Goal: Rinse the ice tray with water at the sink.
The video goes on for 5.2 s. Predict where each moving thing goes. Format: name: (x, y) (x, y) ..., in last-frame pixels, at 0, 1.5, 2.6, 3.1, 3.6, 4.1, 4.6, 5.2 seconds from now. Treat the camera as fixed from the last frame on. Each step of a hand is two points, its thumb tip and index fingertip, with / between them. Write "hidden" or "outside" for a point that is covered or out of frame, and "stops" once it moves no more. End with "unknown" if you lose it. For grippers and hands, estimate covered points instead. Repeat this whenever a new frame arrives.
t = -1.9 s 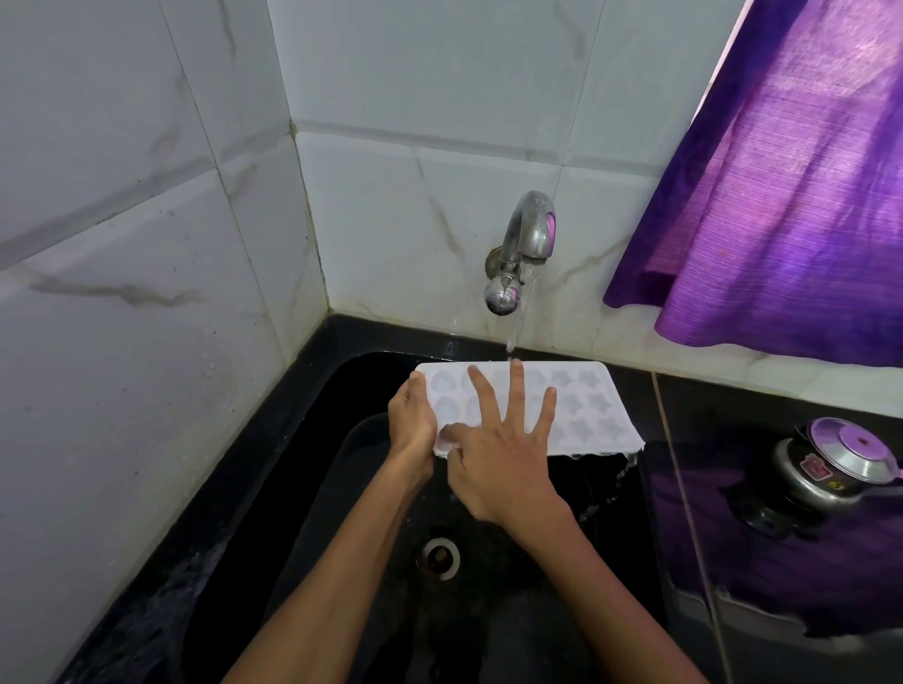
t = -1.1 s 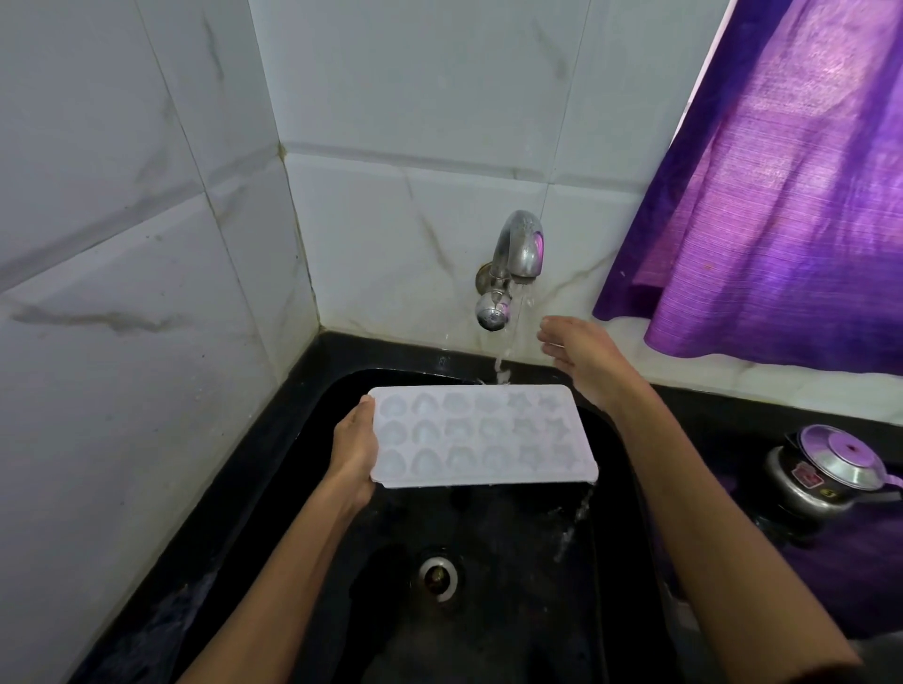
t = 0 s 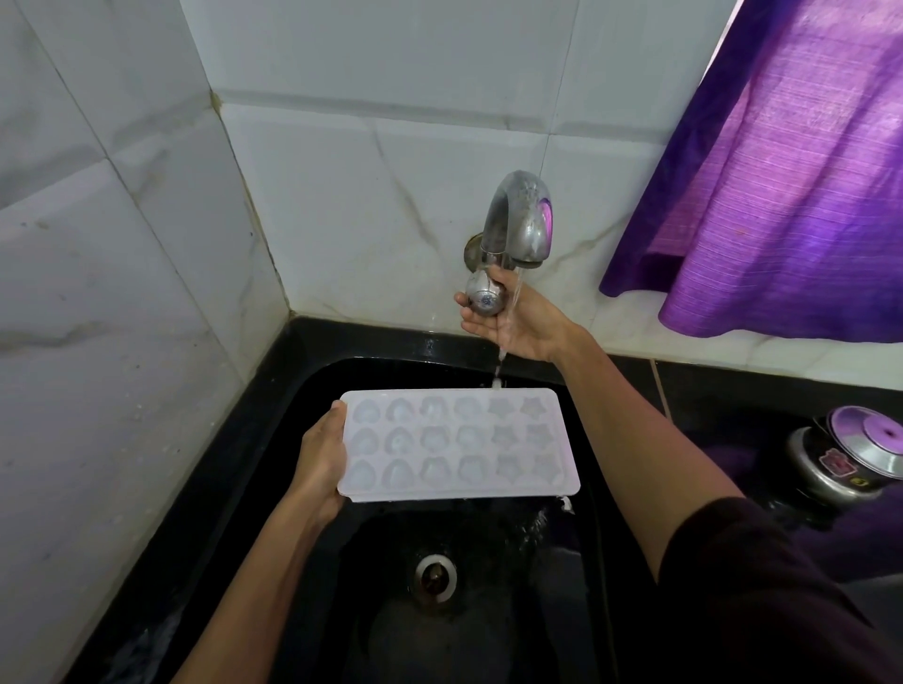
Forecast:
white plastic ice tray: (454, 443) (481, 525) (493, 655) outside (511, 676) outside outside outside
left hand: (340, 400)/(372, 407) (353, 491)/(383, 504) (345, 622)/(375, 618) outside (304, 670)/(312, 650) outside outside/(291, 677) outside/(317, 666)
right hand: (484, 271)/(461, 289) (608, 515)/(586, 490) (623, 655)/(630, 677) outside outside outside outside outside

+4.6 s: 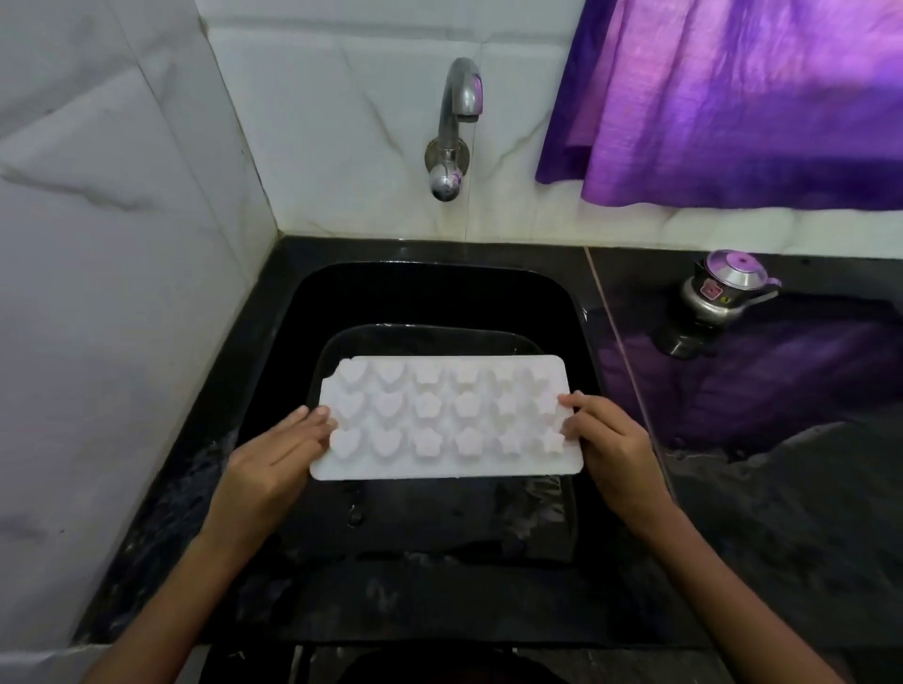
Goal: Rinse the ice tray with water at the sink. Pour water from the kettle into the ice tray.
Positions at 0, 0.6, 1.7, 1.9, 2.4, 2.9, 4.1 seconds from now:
white plastic ice tray: (446, 417) (449, 432) (795, 466) (797, 457) (794, 458) stops
small steel kettle with lid: (725, 288) (725, 288) (725, 288) (725, 288) (725, 288) (725, 288) (813, 288)
left hand: (324, 442)/(331, 432) (333, 453)/(347, 439) (698, 451)/(685, 421) (705, 446)/(690, 419) (688, 438)/(655, 416) (732, 333)/(686, 324) (834, 289)/(806, 278)
right hand: (560, 440)/(562, 439) (553, 454)/(553, 455) (893, 459)/(874, 440) (883, 449)/(866, 433) (887, 443)/(877, 423) (842, 312)/(830, 306) (852, 292)/(847, 302)

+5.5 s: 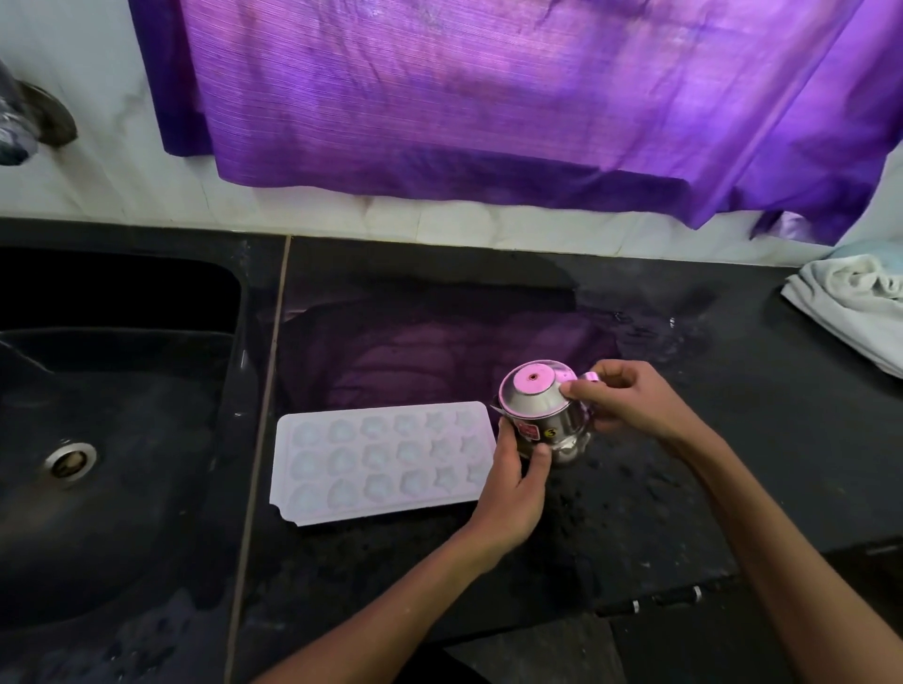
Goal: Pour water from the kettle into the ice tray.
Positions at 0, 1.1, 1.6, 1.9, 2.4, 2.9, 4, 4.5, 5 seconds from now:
small steel kettle with lid: (545, 410) (541, 404) (542, 404) (548, 403) (555, 431) (553, 431) (552, 426) (565, 451) (565, 467)
left hand: (547, 441)/(525, 398) (538, 430)/(517, 393) (536, 429)/(516, 391) (541, 433)/(519, 389) (550, 465)/(537, 423) (547, 463)/(536, 424) (546, 459)/(527, 414) (553, 478)/(547, 441) (554, 489)/(548, 453)
right hand: (561, 387)/(589, 396) (551, 379)/(571, 391) (556, 381)/(576, 393) (570, 384)/(589, 396) (569, 414)/(591, 423) (564, 412)/(586, 421) (571, 407)/(590, 418) (586, 439)/(606, 447) (578, 452)/(600, 458)

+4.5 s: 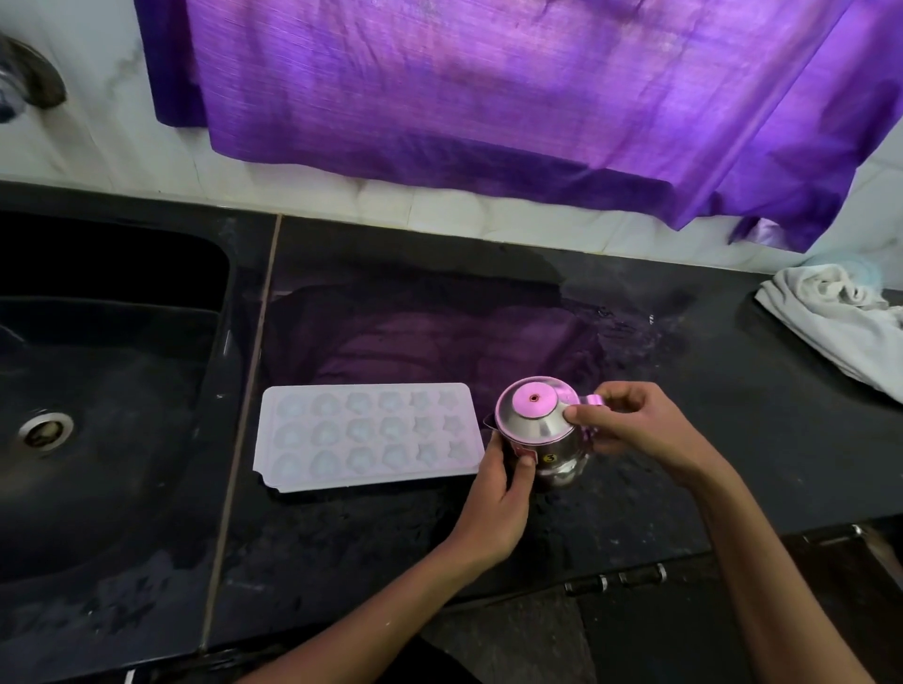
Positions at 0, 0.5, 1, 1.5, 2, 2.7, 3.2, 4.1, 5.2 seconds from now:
small steel kettle with lid: (543, 427) (543, 443) (544, 440) (544, 440) (536, 406) (506, 379) (506, 380) (506, 372) (508, 402)
left hand: (531, 453)/(527, 420) (531, 464)/(527, 432) (534, 462)/(528, 428) (534, 462)/(530, 430) (522, 436)/(504, 394) (496, 408)/(494, 375) (497, 405)/(495, 378) (501, 406)/(479, 365) (510, 444)/(492, 404)
right hand: (564, 416)/(582, 424) (555, 428)/(576, 436) (558, 424)/(581, 435) (560, 424)/(579, 436) (561, 390)/(580, 402) (518, 353)/(536, 368) (516, 354)/(534, 363) (527, 351)/(538, 363) (516, 379)/(536, 389)

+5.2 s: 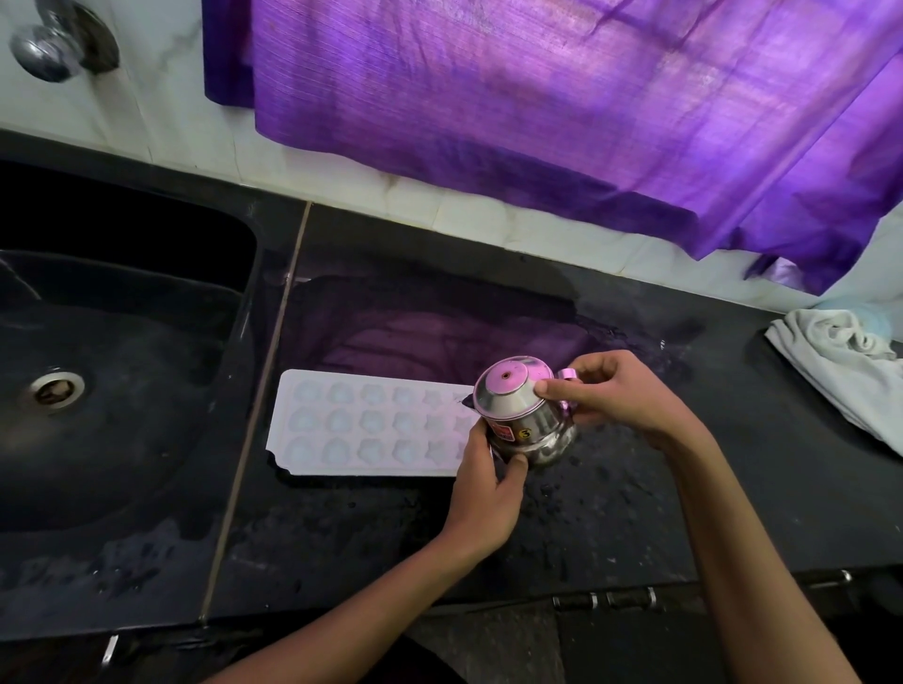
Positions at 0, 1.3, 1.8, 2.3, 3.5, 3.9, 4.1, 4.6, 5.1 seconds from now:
small steel kettle with lid: (525, 409) (530, 443) (529, 441) (533, 419) (489, 377) (490, 375) (490, 374) (492, 371) (495, 388)
left hand: (522, 451)/(506, 410) (537, 492)/(515, 461) (536, 489)/(513, 456) (531, 461)/(508, 419) (494, 410)/(479, 389) (495, 407)/(481, 386) (495, 405)/(481, 381) (495, 403)/(474, 372) (498, 424)/(478, 395)
right hand: (537, 387)/(554, 399) (544, 428)/(557, 434) (540, 429)/(559, 435) (564, 407)/(572, 414) (502, 351)/(515, 364) (503, 347)/(519, 362) (504, 347)/(519, 361) (512, 349)/(524, 361) (516, 370)/(525, 377)

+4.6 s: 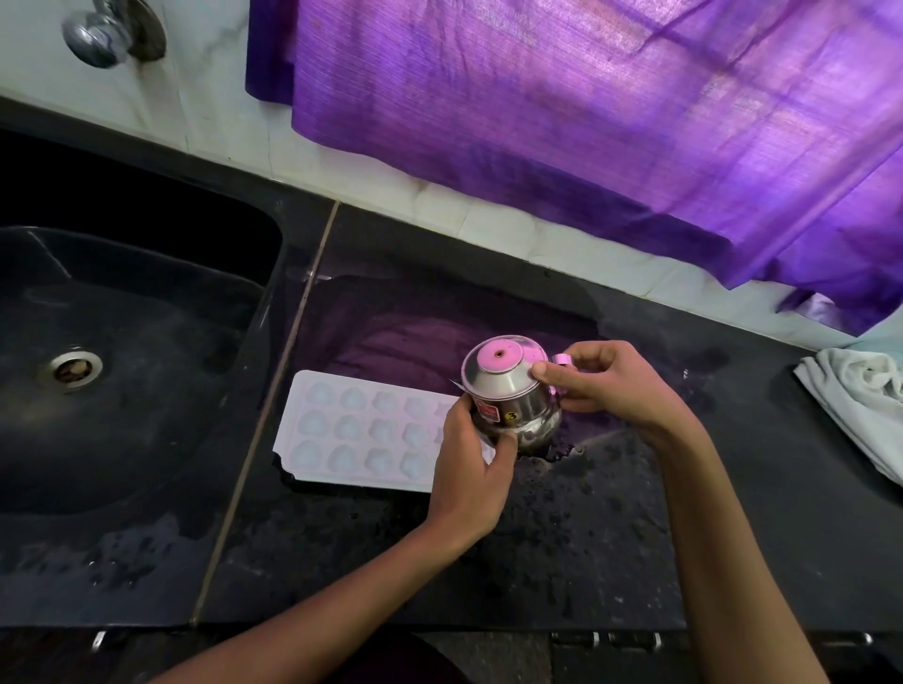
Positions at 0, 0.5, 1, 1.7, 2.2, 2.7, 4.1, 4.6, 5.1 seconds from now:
small steel kettle with lid: (511, 392) (513, 410) (503, 425) (512, 428) (514, 429) (516, 439) (517, 460) (518, 454) (514, 432)
left hand: (511, 424)/(491, 390) (513, 447)/(494, 414) (507, 462)/(493, 437) (515, 463)/(500, 437) (514, 465)/(498, 435) (520, 480)/(503, 448) (525, 495)/(505, 486) (527, 491)/(505, 482) (522, 468)/(496, 447)
right hand: (535, 372)/(545, 384) (537, 395)/(545, 401) (519, 403)/(533, 413) (528, 407)/(541, 417) (538, 414)/(551, 424) (541, 430)/(552, 433) (535, 440)/(551, 450) (538, 438)/(553, 445) (539, 415)/(544, 416)

